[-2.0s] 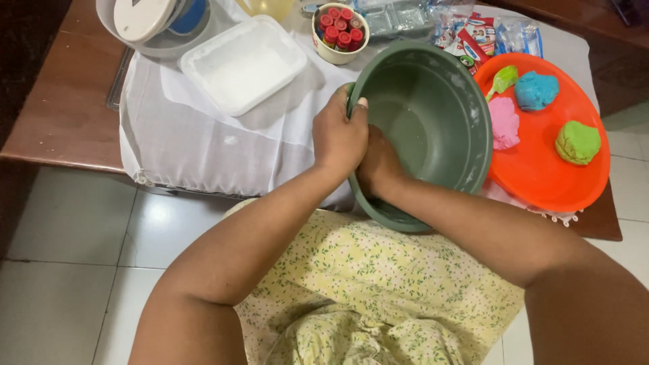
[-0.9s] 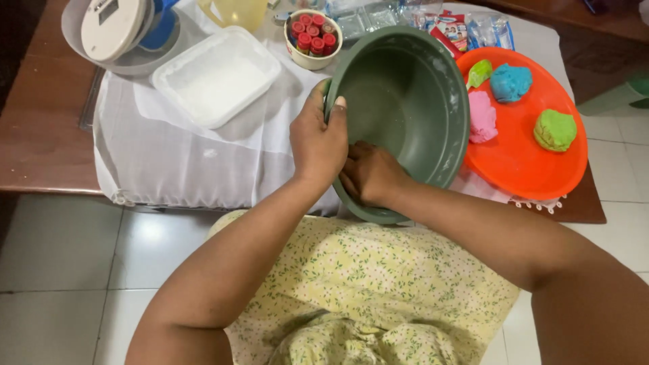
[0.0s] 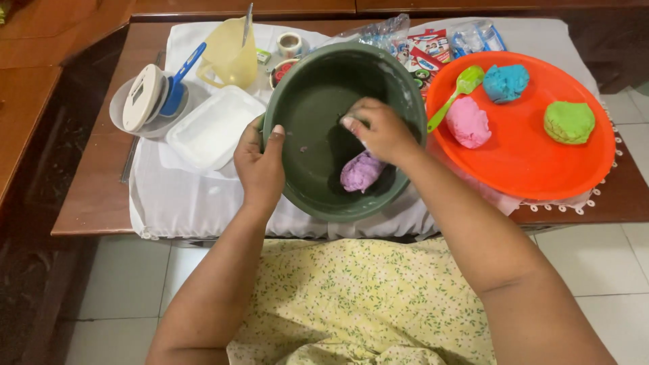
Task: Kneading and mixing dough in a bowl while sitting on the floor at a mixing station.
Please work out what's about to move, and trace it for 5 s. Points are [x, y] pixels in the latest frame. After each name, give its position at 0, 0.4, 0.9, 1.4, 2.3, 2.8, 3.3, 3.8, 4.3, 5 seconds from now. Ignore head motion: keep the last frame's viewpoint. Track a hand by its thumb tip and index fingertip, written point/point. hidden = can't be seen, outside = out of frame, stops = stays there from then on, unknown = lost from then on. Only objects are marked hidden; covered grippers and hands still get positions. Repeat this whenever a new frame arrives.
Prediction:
green plastic bowl: [345, 131] [343, 124] [323, 126] [342, 136] [348, 142] [350, 142] [344, 143] [351, 144] [353, 146] [362, 147]
purple dough: [361, 171] [372, 174] [358, 160] [344, 159] [336, 189] [351, 191] [348, 190] [336, 167] [344, 142] [340, 178]
left hand: [277, 128]/[274, 113] [276, 125]/[274, 111] [261, 139]/[258, 119] [286, 143]/[275, 142] [286, 138]/[279, 126] [291, 138]/[285, 126] [285, 139]/[287, 127] [294, 135]/[293, 127] [291, 131]/[290, 123] [295, 134]/[292, 133]
right hand: [346, 124]/[348, 126] [357, 118]/[360, 114] [365, 128]/[354, 120] [354, 144]/[360, 135] [314, 183]/[313, 173] [315, 181]/[327, 173] [335, 179]/[332, 173] [311, 185]/[328, 182] [334, 109]/[344, 124] [321, 152]/[315, 141]

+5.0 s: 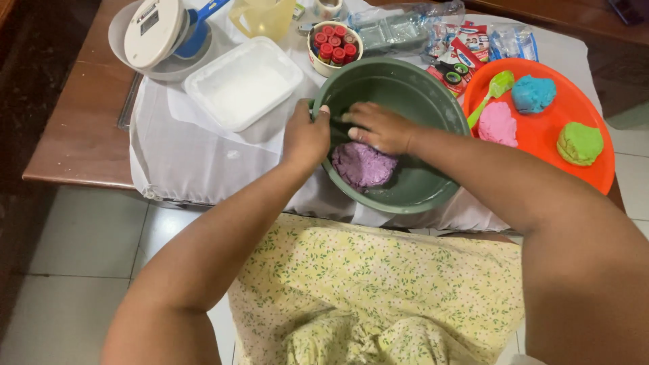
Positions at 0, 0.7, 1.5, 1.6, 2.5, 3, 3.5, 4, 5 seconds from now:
green plastic bowl: [393, 135] [393, 141] [388, 136] [388, 134] [410, 122] [390, 104] [392, 120] [398, 118] [409, 126]
purple dough: [363, 163] [364, 191] hidden hidden [384, 131] [367, 138] [348, 164] hidden hidden
left hand: [326, 108]/[319, 106] [337, 110]/[332, 114] [331, 104]/[329, 109] [333, 104]/[332, 106] [354, 104]/[364, 68] [329, 110]/[317, 86] [335, 95]/[339, 78] [342, 101]/[341, 86] [348, 106]/[341, 88]
right hand: [351, 132]/[342, 120] [340, 162]/[336, 159] [356, 190]/[361, 182] [353, 186]/[349, 174] [381, 110]/[388, 117] [374, 112]/[377, 126] [350, 151]/[337, 140] [330, 150]/[332, 142] [343, 145]/[345, 137]

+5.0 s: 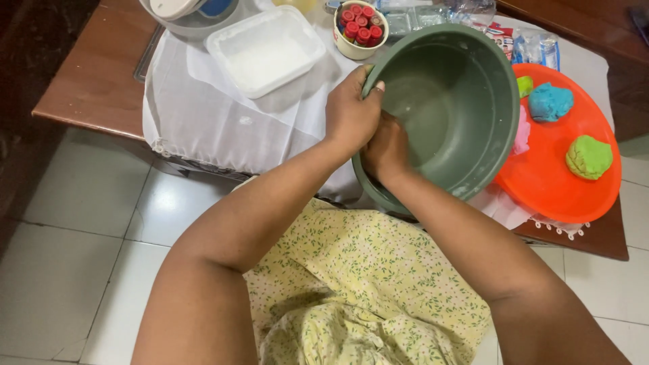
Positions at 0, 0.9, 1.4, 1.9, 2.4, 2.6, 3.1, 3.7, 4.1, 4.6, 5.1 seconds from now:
green plastic bowl: [436, 122] [426, 117] [425, 108] [424, 119] [424, 111] [424, 114] [420, 116] [416, 117] [431, 110] [444, 113] [434, 109]
purple dough: hidden hidden hidden [370, 156] [367, 163] [367, 160] [365, 163] [363, 167] [399, 124] [381, 142] [387, 155]
left hand: [377, 89]/[373, 70] [366, 88]/[367, 65] [356, 91]/[359, 67] [359, 94]/[360, 70] [360, 93]/[363, 73] [359, 95]/[362, 73] [357, 94]/[361, 72] [362, 94]/[356, 71] [378, 98]/[377, 67] [382, 100]/[389, 73] [374, 92]/[380, 65]
right hand: [362, 130]/[364, 122] [368, 166]/[361, 157] [359, 131]/[368, 138] [376, 136]/[373, 115] [353, 119]/[360, 119] [363, 108]/[365, 118] [360, 158]/[357, 154] [356, 143]/[367, 155] [410, 100]/[411, 112] [398, 118]/[385, 123] [391, 126]/[398, 140]

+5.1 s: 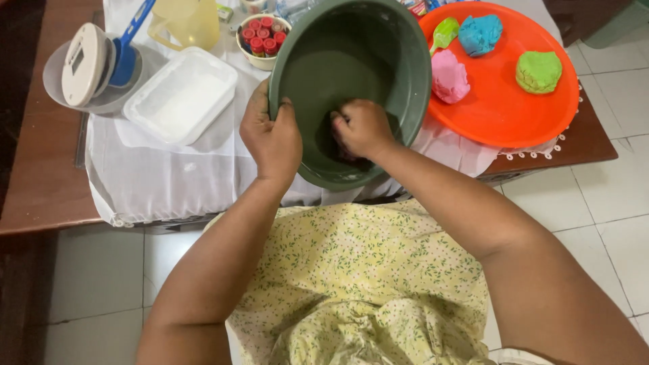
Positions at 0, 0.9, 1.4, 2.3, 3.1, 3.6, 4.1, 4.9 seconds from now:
green plastic bowl: [350, 93] [351, 94] [357, 92] [356, 95] [359, 95] [365, 90] [354, 89] [355, 85]
purple dough: [344, 145] [356, 122] [331, 142] [337, 147] hidden hidden [352, 133] [386, 106]
left hand: [286, 101]/[279, 74] [289, 108]/[283, 81] [296, 111]/[292, 79] [292, 107]/[288, 81] [293, 97]/[287, 79] [303, 91]/[295, 74] [288, 89]/[281, 73] [278, 82]/[270, 74]
right hand: [335, 117]/[349, 126] [355, 87]/[358, 101] [334, 115]/[339, 122] [329, 122]/[334, 127] [338, 111]/[347, 115] [317, 131]/[326, 128] [333, 116]/[341, 119] [370, 67]/[360, 77]

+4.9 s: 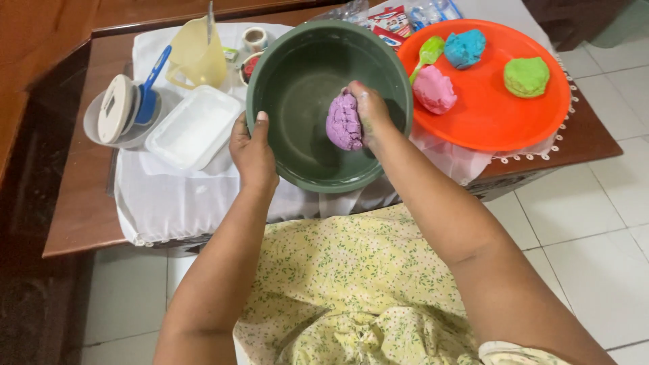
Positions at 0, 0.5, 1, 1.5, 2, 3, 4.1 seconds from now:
green plastic bowl: [330, 106] [311, 99] [311, 111] [311, 113] [309, 113] [305, 111] [311, 117]
purple dough: [344, 122] [505, 82] [495, 98] [492, 94] [495, 98] stops
lime green spatula: [426, 57] [426, 57] [426, 57] [426, 57] [426, 57] [426, 57] [460, 15]
left hand: [261, 112]/[254, 106] [244, 113]/[245, 105] [247, 111]/[242, 111] [247, 114]/[243, 114] [246, 118]/[247, 113] [240, 119]/[241, 114] [244, 120]/[248, 117]
right hand: [343, 88]/[338, 98] [516, 53]/[507, 63] [492, 70]/[493, 84] [483, 112]/[491, 86] [484, 80]/[479, 72] [420, 94]/[422, 86] [469, 25]/[472, 4]

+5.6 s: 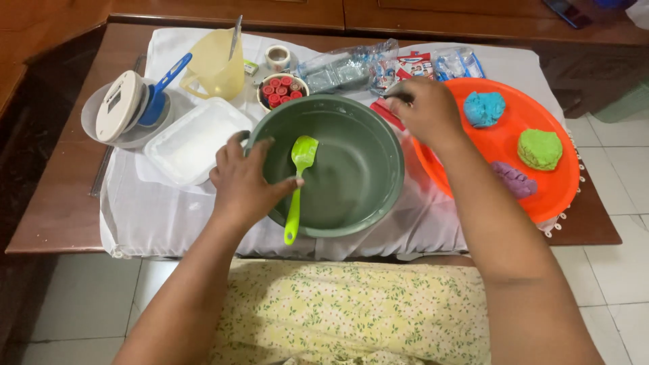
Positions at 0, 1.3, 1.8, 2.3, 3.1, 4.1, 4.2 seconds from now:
green plastic bowl: [324, 165] [318, 182] stops
black and green scissors: [393, 95] [366, 83] stops
clear plastic packet with blue print: [457, 65] [457, 65] [439, 66] [444, 66] [439, 73] [431, 67] [430, 67]
left hand: [298, 183]/[270, 142] [283, 213]/[277, 181] [281, 214]/[278, 181] [280, 227]/[283, 192] [281, 230]/[283, 197] stops
right hand: [389, 107]/[390, 99] [392, 121]/[409, 124] [435, 50]/[462, 34] [441, 81]/[454, 64] [449, 88]/[450, 75] [425, 89]/[441, 62] [423, 91]/[442, 67]

